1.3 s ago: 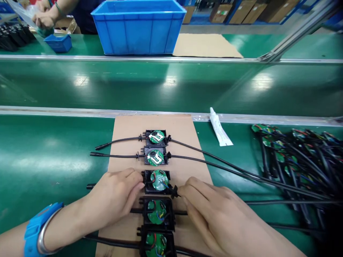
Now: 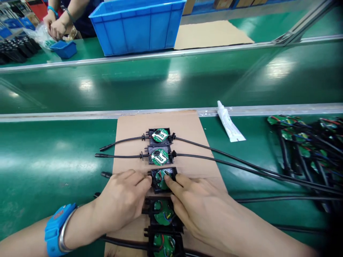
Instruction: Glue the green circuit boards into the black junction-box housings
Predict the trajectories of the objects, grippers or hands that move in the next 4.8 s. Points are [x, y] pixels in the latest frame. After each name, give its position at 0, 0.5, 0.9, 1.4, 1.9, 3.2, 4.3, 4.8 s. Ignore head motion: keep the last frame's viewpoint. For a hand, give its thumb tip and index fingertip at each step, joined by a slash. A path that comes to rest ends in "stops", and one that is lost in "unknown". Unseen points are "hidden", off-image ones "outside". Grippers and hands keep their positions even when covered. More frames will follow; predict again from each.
green circuit board with black cables: [163, 179] [164, 179] [165, 180] [167, 179] [166, 177] [167, 178] [163, 192] [163, 192]
black junction-box housing: [164, 180] [165, 179] [167, 181] [169, 181] [168, 179] [170, 182] [165, 193] [165, 193]
left hand: [145, 185]/[152, 184] [144, 191]/[150, 181] [163, 196]/[166, 194] [158, 196]/[167, 195] [165, 203]/[177, 182] [158, 197]/[176, 183] [140, 155]/[142, 155] [150, 153]/[146, 152]
right hand: [175, 195]/[164, 180] [173, 196]/[166, 187] [192, 198]/[182, 191] [191, 185]/[191, 195] [189, 184]/[188, 194] [188, 181]/[186, 189] [189, 160]/[179, 155] [177, 162]/[174, 166]

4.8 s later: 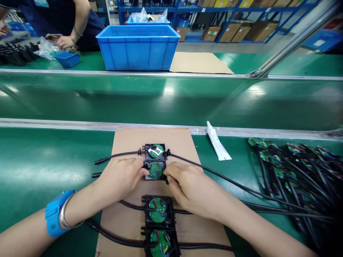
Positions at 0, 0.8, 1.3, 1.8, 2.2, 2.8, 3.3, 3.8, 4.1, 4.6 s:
green circuit board with black cables: [155, 170] [153, 174] [152, 175] [154, 174] [156, 171] [157, 173] [154, 172] [152, 183] stops
black junction-box housing: [155, 171] [154, 174] [154, 176] [155, 175] [158, 172] [158, 174] [156, 173] [153, 184] stops
left hand: [146, 169]/[142, 167] [137, 174]/[142, 175] [132, 181]/[142, 173] [142, 184]/[151, 177] [148, 183]/[153, 186] [148, 188]/[162, 176] [151, 191]/[162, 181] [135, 153]/[135, 154] [141, 152]/[140, 153] [142, 149]/[141, 150]
right hand: [172, 179]/[169, 183] [164, 185]/[154, 179] [164, 187]/[155, 179] [173, 193]/[164, 178] [171, 176]/[171, 181] [170, 174]/[168, 178] [172, 173]/[166, 179] [178, 156]/[173, 153] [176, 155]/[174, 162] [163, 158]/[159, 159]

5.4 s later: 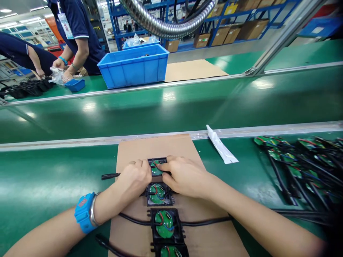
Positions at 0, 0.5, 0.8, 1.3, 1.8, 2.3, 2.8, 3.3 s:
green circuit board with black cables: [156, 168] [157, 169] [159, 168] [159, 169] [160, 170] [152, 169] [148, 172] [153, 175]
black junction-box housing: [157, 168] [157, 169] [159, 169] [159, 168] [160, 169] [151, 169] [149, 173] [154, 175]
left hand: [141, 173]/[144, 172] [141, 177]/[152, 166] [150, 173]/[156, 171] [152, 176]/[157, 177] [151, 178]/[162, 171] [140, 168]/[143, 166] [139, 184]/[142, 181] outside
right hand: [166, 173]/[159, 172] [166, 174]/[159, 173] [177, 178]/[167, 166] [173, 167]/[173, 172] [172, 169]/[168, 171] [158, 175]/[151, 166] [152, 192]/[151, 179] outside

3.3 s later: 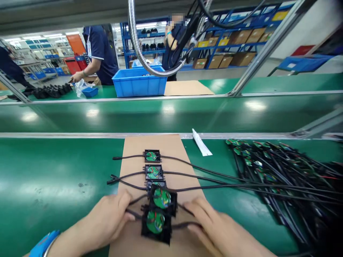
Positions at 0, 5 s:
left hand: [129, 210]/[133, 205] outside
right hand: [191, 216]/[179, 204] [84, 172]/[76, 170]

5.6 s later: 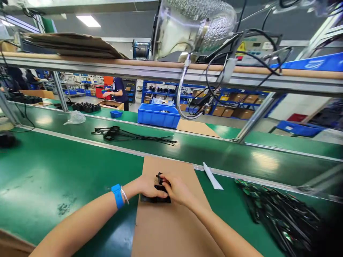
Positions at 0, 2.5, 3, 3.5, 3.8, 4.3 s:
stack of empty black housings: [157, 193] hidden hidden [170, 197] stops
empty black housing: hidden [108, 182] [139, 173] [144, 180] [146, 178] [127, 189]
thin white plastic bag: hidden [97, 201] [115, 179] [129, 162] [134, 152] [99, 136]
right hand: [164, 182]/[157, 179] [109, 181]/[105, 169] [134, 170]/[128, 168] [143, 176]/[136, 169] [145, 175]/[138, 167] [131, 182]/[125, 182]

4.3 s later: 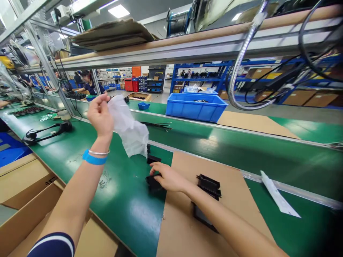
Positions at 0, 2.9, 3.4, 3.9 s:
stack of empty black housings: [207, 201] [226, 212] hidden hidden
right hand: [158, 178]/[152, 176] [205, 190]/[200, 176] unknown

